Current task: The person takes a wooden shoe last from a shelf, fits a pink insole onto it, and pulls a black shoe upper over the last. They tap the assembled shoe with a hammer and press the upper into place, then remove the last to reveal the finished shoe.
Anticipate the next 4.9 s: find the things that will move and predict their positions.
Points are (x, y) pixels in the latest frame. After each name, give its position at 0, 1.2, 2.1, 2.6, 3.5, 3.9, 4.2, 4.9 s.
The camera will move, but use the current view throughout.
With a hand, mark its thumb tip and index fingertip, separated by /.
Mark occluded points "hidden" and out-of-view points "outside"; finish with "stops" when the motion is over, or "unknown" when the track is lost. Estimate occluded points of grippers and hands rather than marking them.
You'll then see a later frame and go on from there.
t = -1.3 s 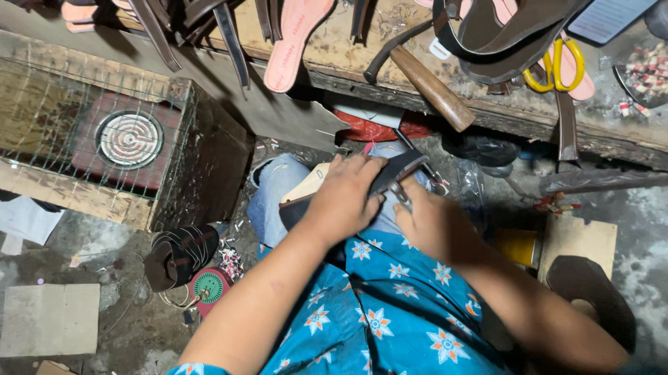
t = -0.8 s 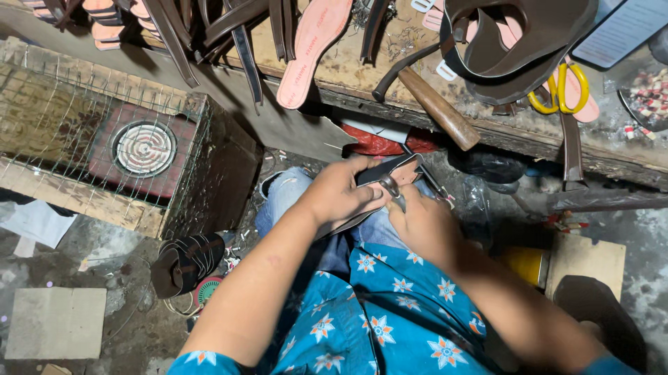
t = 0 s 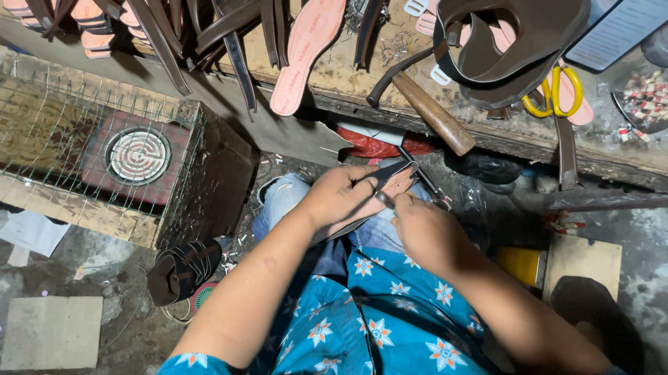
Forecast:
black shoe on wooden last with pink insole: (367, 195) (366, 170) (376, 204) (367, 208) (310, 186) (312, 188) (316, 191) (320, 197)
metal lasting pincers: (388, 202) (445, 165) (419, 254) (414, 261) (310, 202) (293, 217) (329, 230) (323, 226)
left hand: (373, 183)/(378, 170) (376, 178)/(369, 133) (382, 235)/(387, 202) (371, 242)/(375, 207) (278, 201)/(277, 181) (280, 221)/(287, 186) (293, 227)/(296, 190) (292, 232)/(295, 200)
right hand: (393, 222)/(405, 212) (408, 187)/(426, 157) (426, 262)/(400, 235) (419, 270)/(391, 249) (307, 213)/(316, 192) (300, 235)/(302, 213) (336, 251)/(331, 227) (325, 241)/(327, 222)

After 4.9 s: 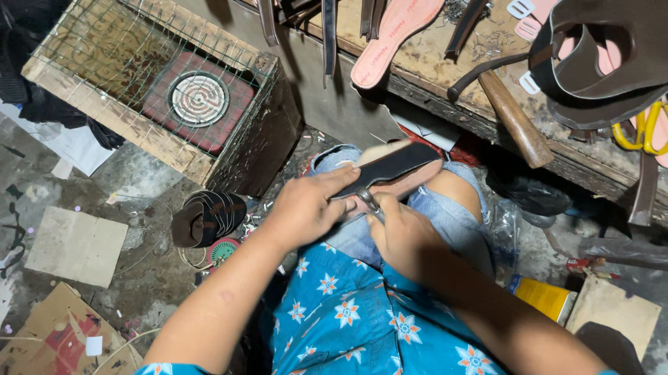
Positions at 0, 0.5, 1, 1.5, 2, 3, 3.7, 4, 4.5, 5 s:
black shoe on wooden last with pink insole: (381, 177) (384, 184) (383, 184) (382, 184) (359, 180) (325, 142) (319, 145) (320, 143) (325, 139) (394, 202)
metal lasting pincers: (374, 206) (366, 213) (361, 209) (366, 203) (466, 162) hidden (417, 247) hidden hidden hidden
left hand: (344, 204)/(355, 173) (342, 207)/(353, 178) (354, 187)/(355, 181) (347, 206)/(354, 168) (301, 173)/(303, 159) (307, 144)/(325, 134) (297, 138)/(319, 134) (302, 140)/(321, 132) (337, 166)/(333, 138) (335, 169)/(375, 155)
right hand: (372, 222)/(377, 204) (367, 233)/(376, 222) (367, 232)/(376, 222) (365, 222)/(372, 198) (436, 168)/(443, 162) (464, 324)/(460, 276) (416, 268)/(420, 230) (437, 283)/(443, 252) (422, 195)/(418, 198) (441, 158)/(453, 129)

